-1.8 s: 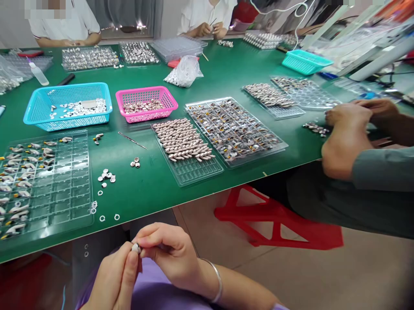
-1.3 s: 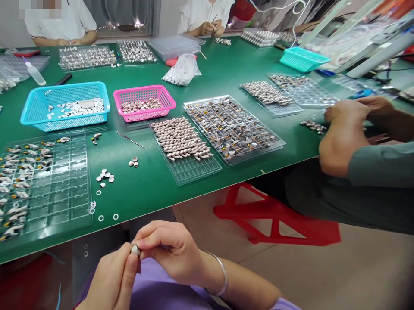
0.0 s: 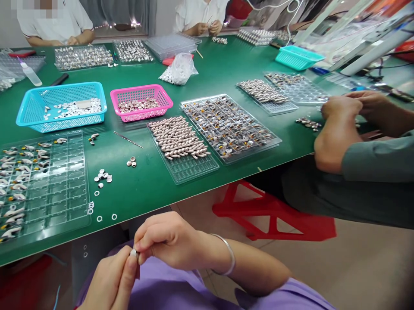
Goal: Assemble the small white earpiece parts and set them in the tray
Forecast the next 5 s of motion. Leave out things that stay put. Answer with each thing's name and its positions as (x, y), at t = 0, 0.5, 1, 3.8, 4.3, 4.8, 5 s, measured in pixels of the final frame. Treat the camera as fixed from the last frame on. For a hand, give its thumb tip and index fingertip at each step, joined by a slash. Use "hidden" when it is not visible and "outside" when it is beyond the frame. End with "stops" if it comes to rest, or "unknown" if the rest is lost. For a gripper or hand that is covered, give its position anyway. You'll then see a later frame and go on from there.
white earbud with stem: (134, 254) (143, 277) (137, 262) hidden hidden hidden hidden
white earbud with stem and orange ribbon: (60, 141) (60, 141) (60, 141) (60, 141) (73, 157) (89, 177) (97, 187)
right hand: (137, 249)/(143, 264) (138, 269)/(148, 284) (139, 264)/(141, 267) unknown

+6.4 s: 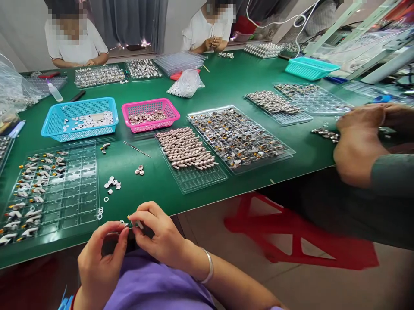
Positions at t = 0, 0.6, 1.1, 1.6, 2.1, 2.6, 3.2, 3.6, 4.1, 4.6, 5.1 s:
white earbud with stem and orange ribbon: (136, 225) (138, 226) (136, 224) (132, 229) (134, 230) (134, 229) (137, 233) (136, 237) (136, 240) stops
left hand: (123, 233)/(118, 226) (126, 234)/(120, 225) (127, 233)/(121, 221) (127, 235)/(121, 224) (127, 236)/(123, 230) (126, 234)/(122, 227) (126, 242)/(128, 242) (125, 246)/(130, 246) (121, 253)/(129, 253) (123, 249)/(129, 250) (124, 249)/(130, 250)
right hand: (136, 227)/(128, 221) (133, 227)/(135, 232) (133, 226)/(136, 231) (132, 231)/(136, 234) (128, 236)/(134, 236) (129, 233)/(133, 235) (133, 237)/(133, 239) (134, 242)/(133, 242) (134, 244)/(132, 246) stops

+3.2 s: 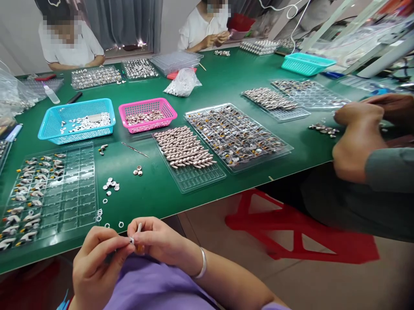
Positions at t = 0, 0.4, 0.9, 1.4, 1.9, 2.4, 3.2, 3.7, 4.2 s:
white earbud with stem and orange ribbon: (136, 235) (135, 239) (135, 242) (136, 242) (136, 243) stops
left hand: (125, 245)/(127, 244) (124, 248)/(129, 248) (121, 255)/(128, 255) (122, 251)/(128, 253) (123, 252)/(129, 253) (123, 253)/(127, 256) (116, 249)/(127, 256) (115, 249)/(127, 255) (113, 248)/(126, 255)
right hand: (131, 240)/(132, 241) (132, 244)/(132, 245) (132, 247)/(132, 248) (133, 248)/(133, 249) (133, 248)/(133, 249) (133, 249)/(133, 250) (132, 252)/(136, 252) stops

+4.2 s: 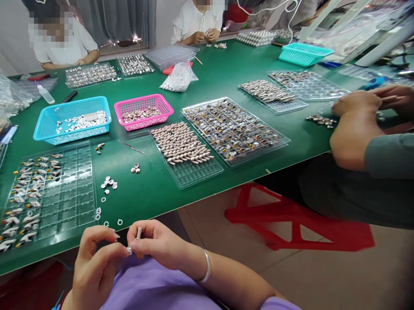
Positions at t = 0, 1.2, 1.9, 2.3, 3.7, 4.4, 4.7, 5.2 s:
white earbud with stem and orange ribbon: (134, 243) (134, 243) (135, 244) (135, 245) (143, 209) (139, 211) (138, 210) (138, 224)
small white disc: hidden hidden hidden hidden hidden (110, 184) (122, 195) (125, 218)
left hand: (111, 246)/(124, 253) (114, 246)/(124, 253) (114, 248)/(124, 253) (113, 249)/(125, 254) (111, 186)/(111, 186) (113, 185)/(116, 187) (118, 198)/(123, 196) (126, 219)/(127, 215)
right hand: (128, 249)/(132, 249) (129, 249)/(133, 248) (129, 249)/(133, 251) (129, 250)/(134, 252) (137, 212)/(141, 214) (135, 214)/(136, 215) (134, 213)/(135, 216) (137, 228)/(136, 229)

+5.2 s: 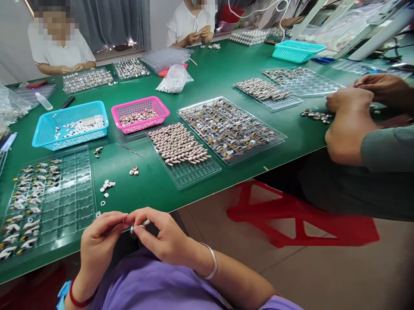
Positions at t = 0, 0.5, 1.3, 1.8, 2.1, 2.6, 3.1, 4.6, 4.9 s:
white earbud with stem and orange ribbon: (137, 227) (137, 229) (136, 227) (138, 230) (138, 232) (144, 213) (154, 183) stops
small white disc: (125, 221) (129, 227) (129, 230) (130, 233) (130, 237) (139, 214) hidden hidden hidden
round rose-gold earbud cap: (132, 172) (132, 172) (132, 172) (132, 172) (132, 172) (132, 172) (129, 169) (140, 171) (142, 173)
left hand: (126, 222)/(127, 218) (128, 231)/(130, 224) (132, 234)/(131, 228) (126, 243)/(118, 231) (123, 248)/(124, 244) (138, 220)/(129, 208) (135, 170)/(130, 167) (141, 173)/(137, 173) (144, 177)/(139, 176)
right hand: (136, 231)/(136, 232) (137, 231)/(137, 233) (133, 230)/(136, 233) (132, 236)/(136, 235) (129, 241)/(133, 237) (141, 216)/(142, 216) (152, 182)/(154, 184) stops

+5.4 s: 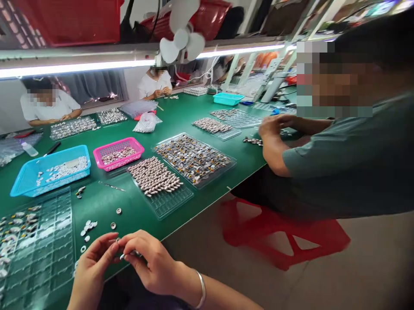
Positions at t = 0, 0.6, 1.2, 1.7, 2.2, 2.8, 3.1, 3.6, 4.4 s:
white earbud with stem and orange ribbon: (124, 256) (118, 282) (119, 288) (125, 269) (126, 269) (126, 271) (128, 271) (122, 270) (118, 279)
round rose-gold earbud cap: (118, 241) (109, 264) (110, 266) (116, 270) (115, 272) (114, 277) (113, 276) (112, 274) (110, 269)
left hand: (118, 244)/(118, 237) (114, 274)/(112, 263) (117, 277)/(117, 264) (121, 286)/(116, 274) (120, 285)/(115, 277) (113, 291)/(114, 284) (115, 295)/(118, 289) (115, 287)/(110, 277) (109, 280)/(110, 266)
right hand: (128, 257)/(126, 260) (126, 283)/(119, 290) (126, 288)/(123, 298) (121, 272)/(124, 273) (118, 275)/(122, 279) (115, 282)/(121, 275) (111, 290)/(120, 281) (112, 280)/(115, 280) (123, 282)/(115, 280)

